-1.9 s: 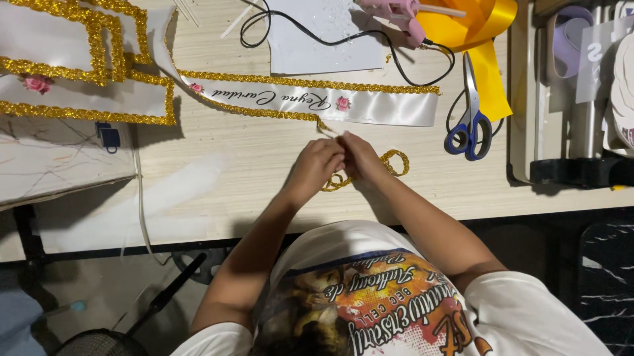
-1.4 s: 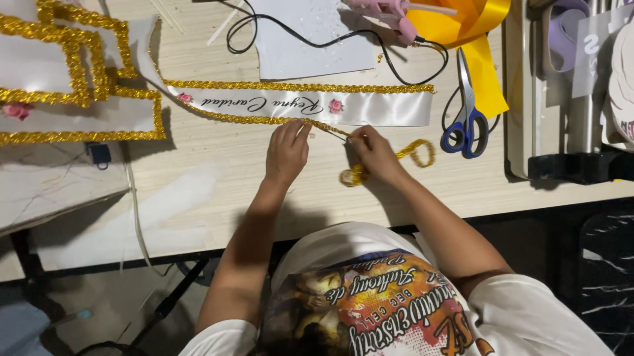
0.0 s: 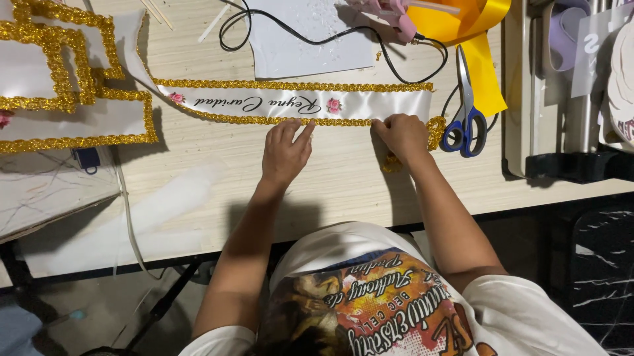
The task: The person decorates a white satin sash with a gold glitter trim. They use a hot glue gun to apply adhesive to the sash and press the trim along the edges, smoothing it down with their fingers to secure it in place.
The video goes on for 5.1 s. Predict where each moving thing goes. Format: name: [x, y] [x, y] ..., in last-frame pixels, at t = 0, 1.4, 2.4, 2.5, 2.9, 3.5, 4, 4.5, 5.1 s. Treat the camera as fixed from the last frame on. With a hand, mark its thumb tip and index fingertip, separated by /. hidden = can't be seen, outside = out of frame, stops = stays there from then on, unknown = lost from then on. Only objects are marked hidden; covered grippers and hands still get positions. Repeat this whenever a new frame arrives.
right hand: [373, 123]/[385, 131] [361, 144]/[364, 120] [329, 149]/[325, 132] [334, 150]/[330, 133] [357, 154]/[350, 134] [350, 146]/[349, 125] [369, 143]/[370, 124] [371, 142]/[372, 124] [322, 149]/[324, 139]

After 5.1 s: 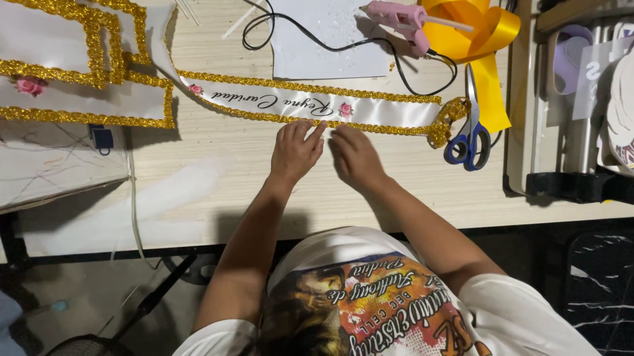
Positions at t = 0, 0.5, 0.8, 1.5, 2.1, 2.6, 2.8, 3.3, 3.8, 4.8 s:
white satin sash with lettering: [288, 104] [288, 104] [288, 104] [288, 104] [288, 104] [288, 104] [288, 104] [288, 104] [288, 104] [256, 93]
gold glitter trim strip: [343, 125] [341, 125] [343, 127] [343, 127] [344, 126] [342, 126] [343, 128] [342, 128] [343, 128] [325, 118]
left hand: [321, 140]/[323, 122] [321, 140]/[324, 122] [320, 141]/[324, 122] [319, 140]/[323, 121] [319, 140]/[323, 122] [318, 141]/[321, 123] [319, 141]/[322, 124] [318, 141]/[322, 123] [318, 141]/[322, 123] [293, 114]/[290, 108]
right hand: [333, 144]/[336, 134] [339, 142]/[341, 127] [353, 144]/[354, 129] [355, 144]/[358, 124] [374, 146]/[373, 128] [402, 136]/[403, 123] [355, 147]/[356, 139] [340, 148]/[334, 130] [367, 151]/[361, 133] [427, 131]/[427, 122]

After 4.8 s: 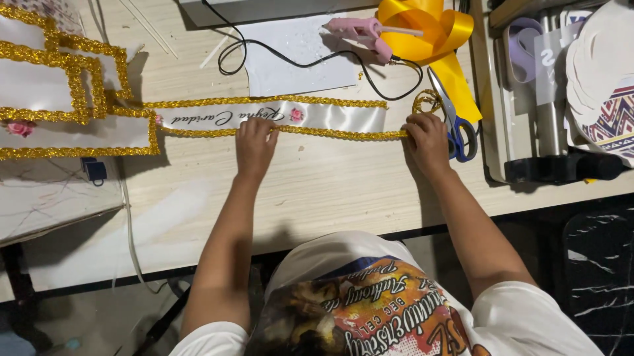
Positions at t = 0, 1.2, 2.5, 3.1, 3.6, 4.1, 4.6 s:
gold glitter trim strip: [307, 132] [313, 129] [324, 136] [319, 129] stops
pink hot glue gun: [365, 33] [365, 33] [363, 29] [366, 30] [348, 98] [344, 100] [358, 99]
left hand: [277, 131]/[273, 126] [361, 136]/[359, 134] [322, 142]/[312, 142] [311, 142]/[320, 129] stops
right hand: [407, 135]/[405, 126] [360, 157]/[355, 139] [367, 49]/[375, 35] [376, 53]/[383, 48] [360, 109]/[360, 105] [354, 108]/[357, 103] [369, 107]/[370, 103]

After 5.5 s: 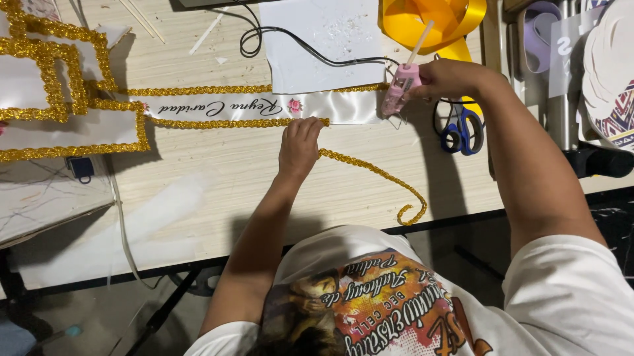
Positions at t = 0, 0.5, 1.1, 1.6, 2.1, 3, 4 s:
gold glitter trim strip: [323, 123] [323, 123] [324, 122] [322, 123] [324, 135] [320, 132] [344, 127]
pink hot glue gun: [400, 89] [406, 91] [411, 7] [364, 5] [369, 11] stops
left hand: [313, 134]/[320, 122] [313, 134]/[320, 122] [313, 136]/[321, 125] [316, 142]/[322, 125] [309, 126]/[311, 117] [319, 128]/[321, 123] [326, 143]/[335, 123]
right hand: [408, 98]/[421, 94] [420, 99]/[416, 90] [405, 25]/[411, 21] [366, 33]/[377, 17] [333, 146]/[327, 141] [307, 162]/[310, 147] [388, 135]/[389, 137]

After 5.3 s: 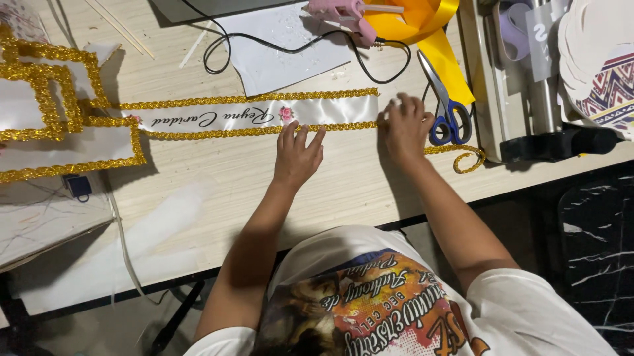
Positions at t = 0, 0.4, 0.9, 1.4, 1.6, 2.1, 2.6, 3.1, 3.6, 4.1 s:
right hand: [384, 118]/[389, 108] [378, 135]/[377, 121] [379, 143]/[378, 122] [391, 137]/[393, 121] [364, 146]/[363, 146] [352, 145]/[353, 127] [344, 146]/[347, 124] stops

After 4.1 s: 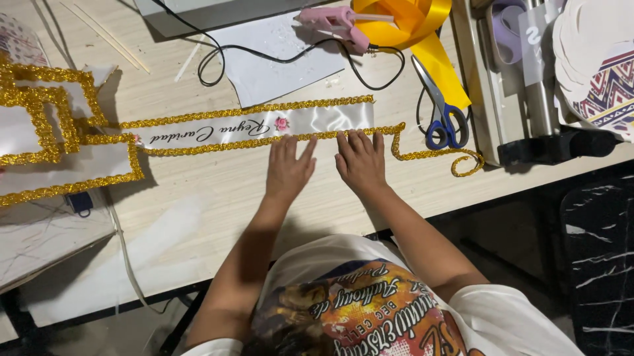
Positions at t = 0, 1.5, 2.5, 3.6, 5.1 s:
right hand: [338, 154]/[341, 132] [350, 144]/[346, 134] [365, 138]/[366, 130] [333, 141]/[334, 132] [334, 146]/[337, 140]

